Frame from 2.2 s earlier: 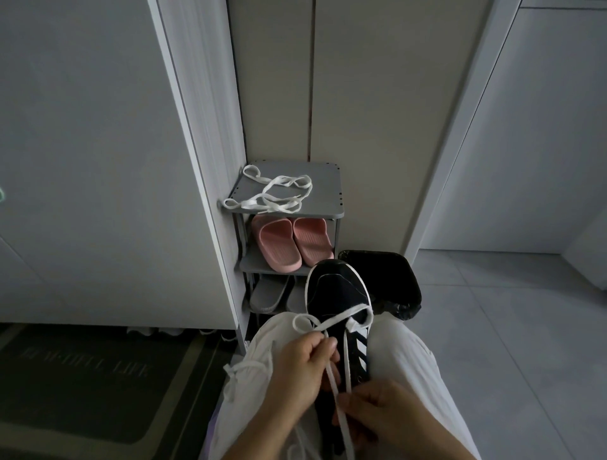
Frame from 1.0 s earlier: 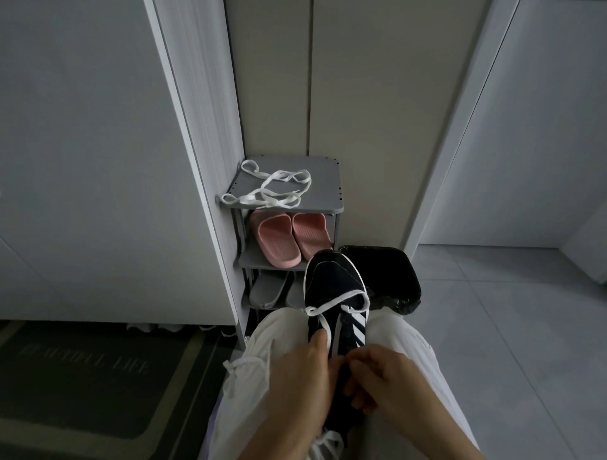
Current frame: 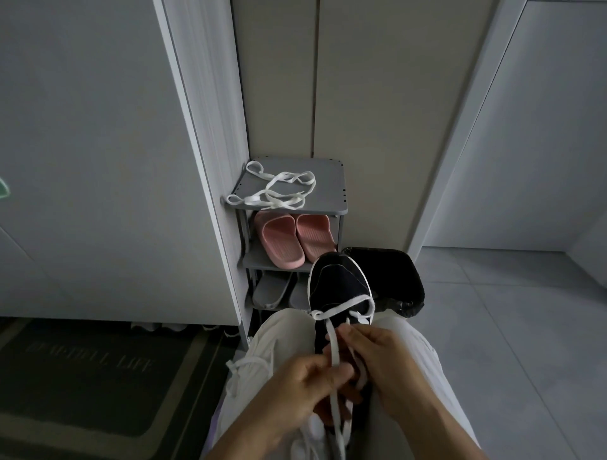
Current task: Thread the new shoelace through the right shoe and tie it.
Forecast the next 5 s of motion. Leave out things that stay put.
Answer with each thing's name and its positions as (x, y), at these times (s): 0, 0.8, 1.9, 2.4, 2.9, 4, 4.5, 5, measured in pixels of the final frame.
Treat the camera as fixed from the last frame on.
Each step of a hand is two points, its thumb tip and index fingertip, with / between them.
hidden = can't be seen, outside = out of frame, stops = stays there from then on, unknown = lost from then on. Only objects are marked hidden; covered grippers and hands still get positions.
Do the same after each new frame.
black sneaker with white stripes: (341, 321) (343, 335) (342, 345) (342, 346) (342, 345) (342, 341) (343, 341) (338, 337)
white shoelace: (335, 351) (339, 352) (340, 326) (341, 328) (344, 324) (340, 335) (346, 339) (337, 332)
left hand: (353, 361)/(360, 376) (347, 385)/(340, 403) (338, 290)/(337, 289) (336, 292)/(336, 288) (342, 295)/(346, 280) (342, 293)/(345, 288) (342, 311)/(343, 304) (323, 309)/(332, 302)
right hand: (336, 325)/(330, 351) (358, 388)/(358, 413) (348, 306)/(353, 304) (350, 304)/(356, 303) (353, 302)/(359, 298) (342, 341)/(354, 360) (360, 373)/(369, 392) (341, 328)/(351, 329)

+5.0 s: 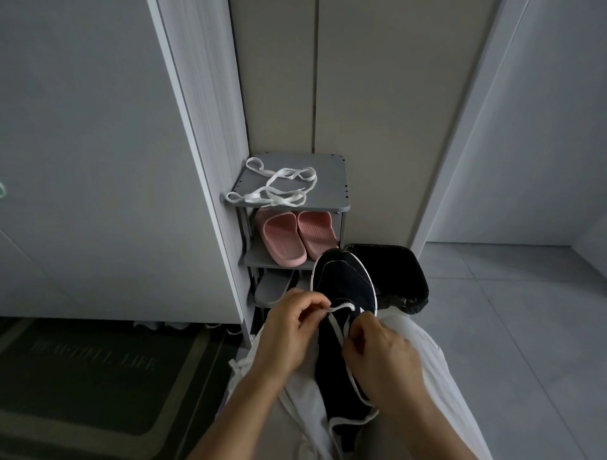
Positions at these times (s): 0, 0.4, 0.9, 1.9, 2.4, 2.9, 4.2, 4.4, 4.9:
black sneaker with white stripes: (341, 337) (339, 335) (335, 332) (345, 345) (349, 359) (336, 318) (340, 314) (342, 315) (343, 306)
white shoelace: (340, 332) (337, 326) (334, 314) (328, 344) (327, 335) (330, 330) (317, 340) (336, 335) (335, 323)
left hand: (326, 309)/(334, 301) (327, 304)/(324, 303) (327, 307)/(330, 301) (326, 331)/(331, 339) (321, 347)/(325, 360) (319, 340)/(327, 342) (277, 340)/(279, 343) (342, 314)/(335, 313) (328, 324)/(325, 323)
right hand: (344, 327)/(355, 329) (341, 351)/(354, 337) (337, 346)/(348, 344) (342, 377)/(364, 359) (350, 372)/(367, 360) (330, 364)/(336, 380) (348, 329)/(347, 325) (353, 328)/(349, 327) (340, 329)/(331, 338)

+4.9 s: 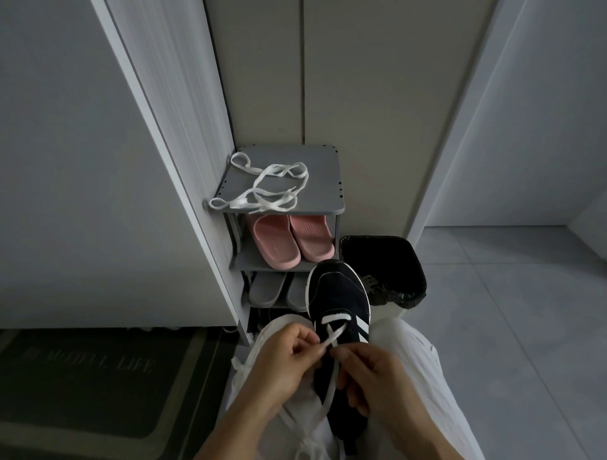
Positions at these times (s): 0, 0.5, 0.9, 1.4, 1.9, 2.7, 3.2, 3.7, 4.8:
black sneaker with white stripes: (340, 343) (340, 347) (340, 347) (340, 347) (340, 347) (340, 347) (327, 338) (328, 341) (339, 354)
white shoelace: (332, 343) (303, 318) (290, 325) (289, 340) (319, 337) (320, 345) (318, 329) (322, 328) (331, 339)
left hand: (324, 344)/(321, 343) (254, 339)/(258, 345) (279, 274)/(286, 268) (228, 261)/(228, 269) (219, 293)/(223, 293) (317, 352)/(321, 354) (310, 329)/(315, 334) (315, 329)/(321, 336) (301, 336)/(302, 334)
right hand: (337, 350)/(328, 361) (355, 294)/(340, 295) (261, 366)/(252, 375) (321, 348)/(332, 378) (355, 329)/(355, 351) (323, 346)/(323, 359) (319, 339)/(316, 332) (329, 337)/(322, 334) (343, 339)/(348, 326)

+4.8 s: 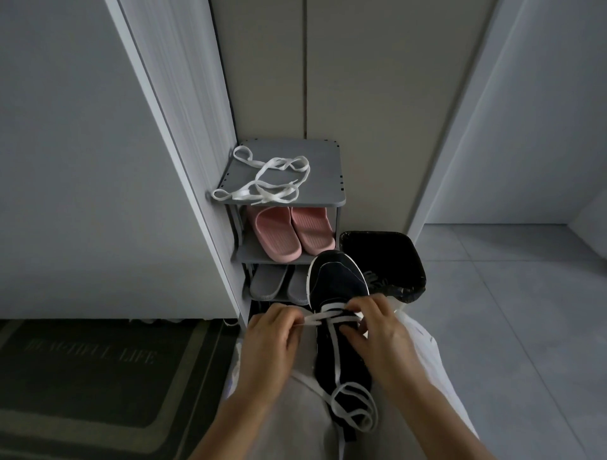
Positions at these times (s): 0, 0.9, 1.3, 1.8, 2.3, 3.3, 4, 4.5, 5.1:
white shoelace: (332, 327) (333, 332) (331, 333) (333, 337) (339, 337) (337, 337) (346, 336) (344, 342) (340, 342)
left hand: (302, 324)/(303, 321) (300, 314)/(296, 307) (275, 306)/(275, 314) (283, 334)/(284, 317) (313, 322)/(311, 319) (316, 324)/(315, 310) (317, 328)/(322, 313) (340, 346)/(324, 315) (328, 346)/(325, 346)
right hand: (344, 328)/(348, 315) (365, 332)/(373, 334) (383, 345)/(390, 345) (347, 350)/(353, 343) (379, 345)/(382, 328) (356, 336)/(367, 335) (413, 343)/(416, 348) (378, 354)/(384, 363) (340, 368)/(347, 373)

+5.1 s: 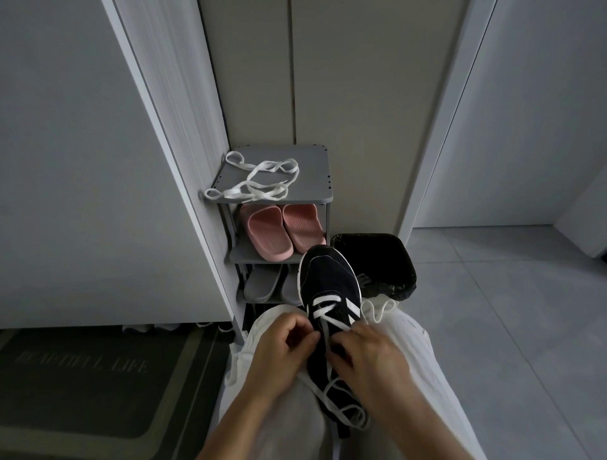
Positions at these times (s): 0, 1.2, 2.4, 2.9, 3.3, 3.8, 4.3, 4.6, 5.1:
black sneaker with white stripes: (330, 332) (333, 331) (331, 338) (339, 341) stops
white shoelace: (328, 327) (335, 336) (346, 321) (373, 316) (371, 296) (368, 279) (395, 303) (370, 315) (353, 323)
left hand: (317, 333)/(314, 333) (331, 332)/(340, 341) (346, 323)/(338, 300) (379, 315)/(365, 293) (351, 302)/(358, 309) (399, 225)/(401, 227) (333, 347)/(331, 355) (296, 340)/(300, 341) (359, 324)/(357, 320)
right hand: (328, 351)/(336, 357) (354, 324)/(356, 326) (348, 312)/(343, 324) (398, 270)/(373, 275) (410, 233)/(397, 244) (358, 269)/(353, 286) (494, 222)/(470, 237) (458, 249)/(441, 266) (357, 317)/(351, 316)

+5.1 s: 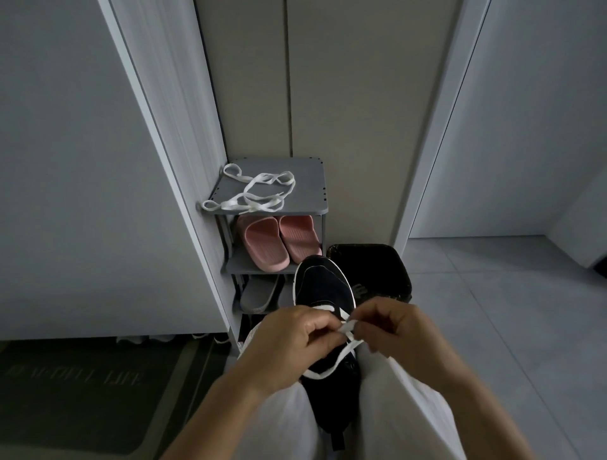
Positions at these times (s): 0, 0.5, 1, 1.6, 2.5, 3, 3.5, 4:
white shoelace: (346, 332) (330, 326) (344, 334) (344, 327) (342, 322) (340, 320) (332, 311) (332, 311)
left hand: (352, 334)/(350, 329) (345, 357)/(342, 343) (202, 330)/(195, 340) (331, 377)/(330, 362) (332, 348)/(332, 331) (325, 328)/(327, 308) (329, 335)/(334, 324) (322, 326)/(336, 316)
right hand: (351, 326)/(344, 325) (324, 356)/(322, 350) (399, 323)/(394, 326) (363, 320)/(358, 321) (356, 315)/(355, 318) (350, 315)/(350, 318) (346, 313)/(347, 315) (342, 312)/(341, 315)

